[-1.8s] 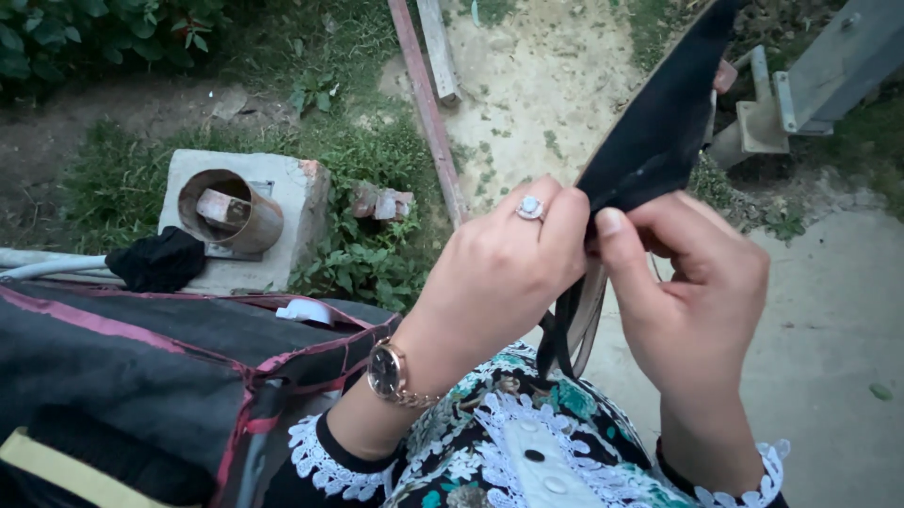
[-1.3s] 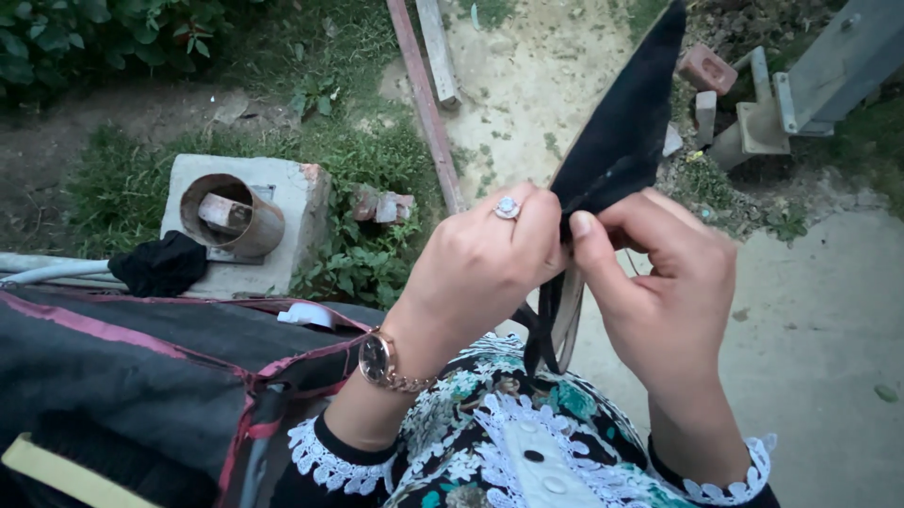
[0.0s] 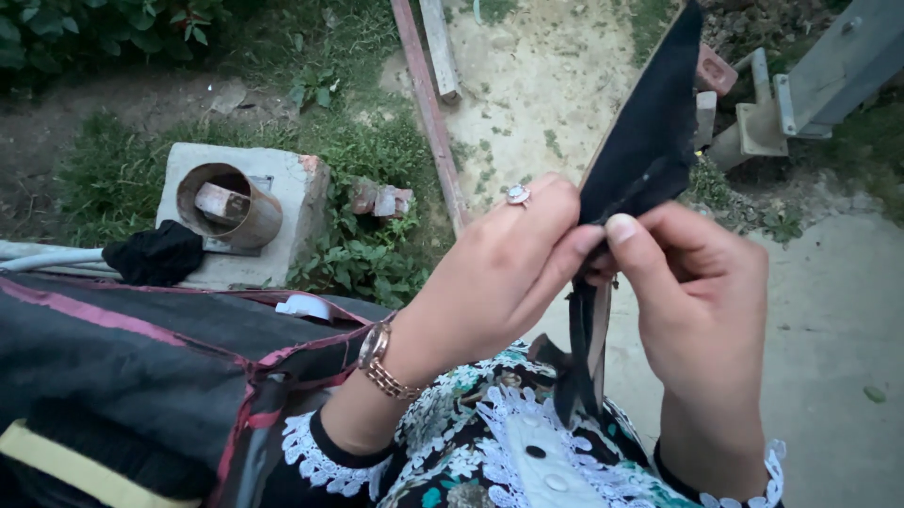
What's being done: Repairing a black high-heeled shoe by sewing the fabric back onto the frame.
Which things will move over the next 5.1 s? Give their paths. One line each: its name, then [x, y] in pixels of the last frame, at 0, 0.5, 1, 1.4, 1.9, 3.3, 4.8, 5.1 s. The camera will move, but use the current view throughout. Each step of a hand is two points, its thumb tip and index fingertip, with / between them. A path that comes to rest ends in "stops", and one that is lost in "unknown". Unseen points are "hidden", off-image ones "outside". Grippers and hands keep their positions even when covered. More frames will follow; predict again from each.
black high-heeled shoe: [626, 176] [628, 172] [621, 181] [611, 175] [617, 183] [617, 199] [642, 173] [645, 174]
left hand: [593, 246]/[568, 235] [561, 236]/[556, 221] [574, 236]/[549, 238] [576, 236]/[547, 228] [574, 228]/[547, 226] [573, 241]/[559, 243] [581, 233]/[566, 216] [582, 238]/[569, 220]
right hand: [620, 224]/[606, 245] [597, 228]/[618, 235] [595, 227]/[609, 236] [590, 225]/[608, 231] [585, 236]/[607, 243] [616, 234]/[611, 261] [651, 209]/[623, 223] [651, 207]/[624, 221]

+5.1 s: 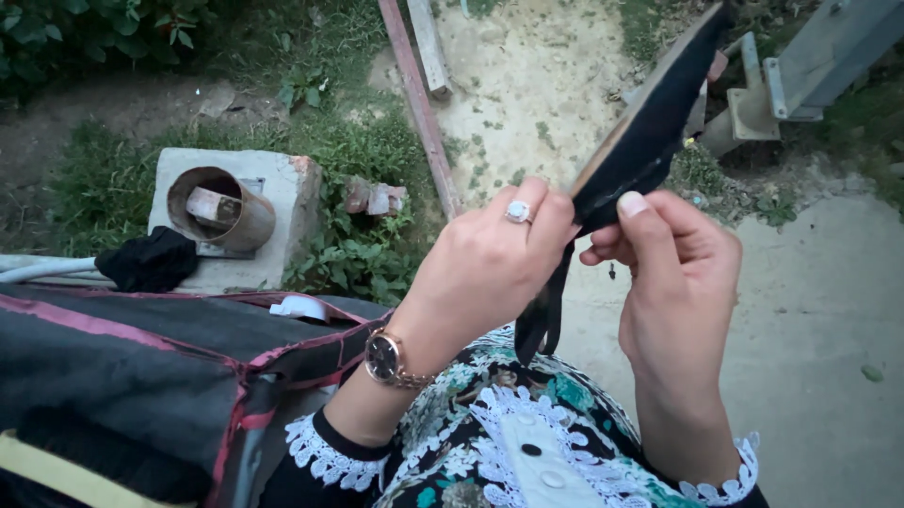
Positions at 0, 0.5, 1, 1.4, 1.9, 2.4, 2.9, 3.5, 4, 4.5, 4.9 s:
black high-heeled shoe: [626, 167] [647, 165] [649, 169] [650, 161] [639, 163] [636, 170] [630, 172] [634, 187] [618, 165] [609, 189] [613, 195]
left hand: [566, 233]/[552, 216] [595, 236]/[572, 218] [591, 242]/[576, 225] [568, 221]/[559, 212] [578, 226]/[560, 214] [581, 231]/[557, 225] [576, 234]/[560, 228] [580, 259]/[565, 243] [559, 229]/[556, 215] [570, 260]/[549, 244] [576, 266]/[562, 247]
right hand: [633, 200]/[608, 215] [647, 199]/[625, 219] [667, 200]/[641, 215] [640, 195]/[619, 214] [632, 197]/[615, 220] [596, 224]/[611, 210] [596, 229]/[611, 229] [615, 231]/[617, 252] [594, 214]/[607, 218] [594, 235]/[596, 255] [617, 229]/[607, 256]

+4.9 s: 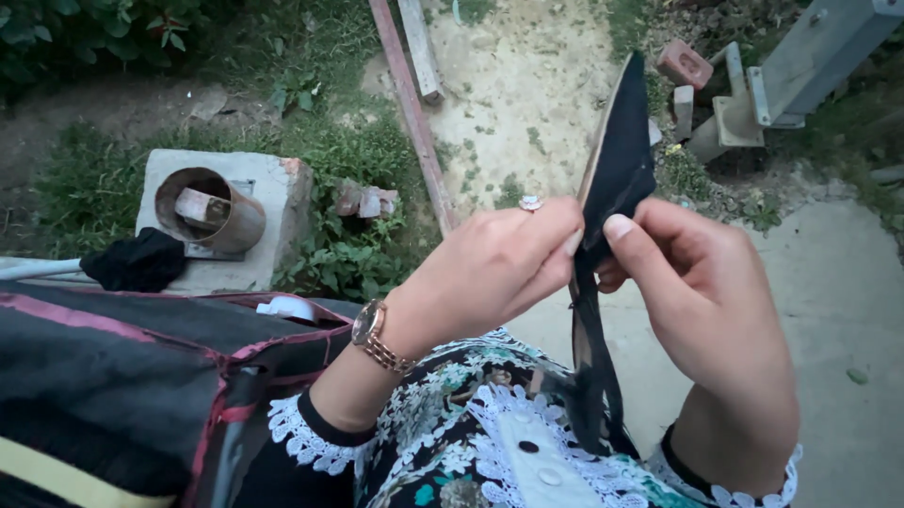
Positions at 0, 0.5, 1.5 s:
black high-heeled shoe: [612, 195] [631, 176] [628, 176]
left hand: [575, 264]/[562, 244] [576, 237]/[570, 227] [600, 256]/[568, 238]
right hand: [616, 228]/[606, 255] [616, 214]/[624, 238] [622, 224]/[613, 252]

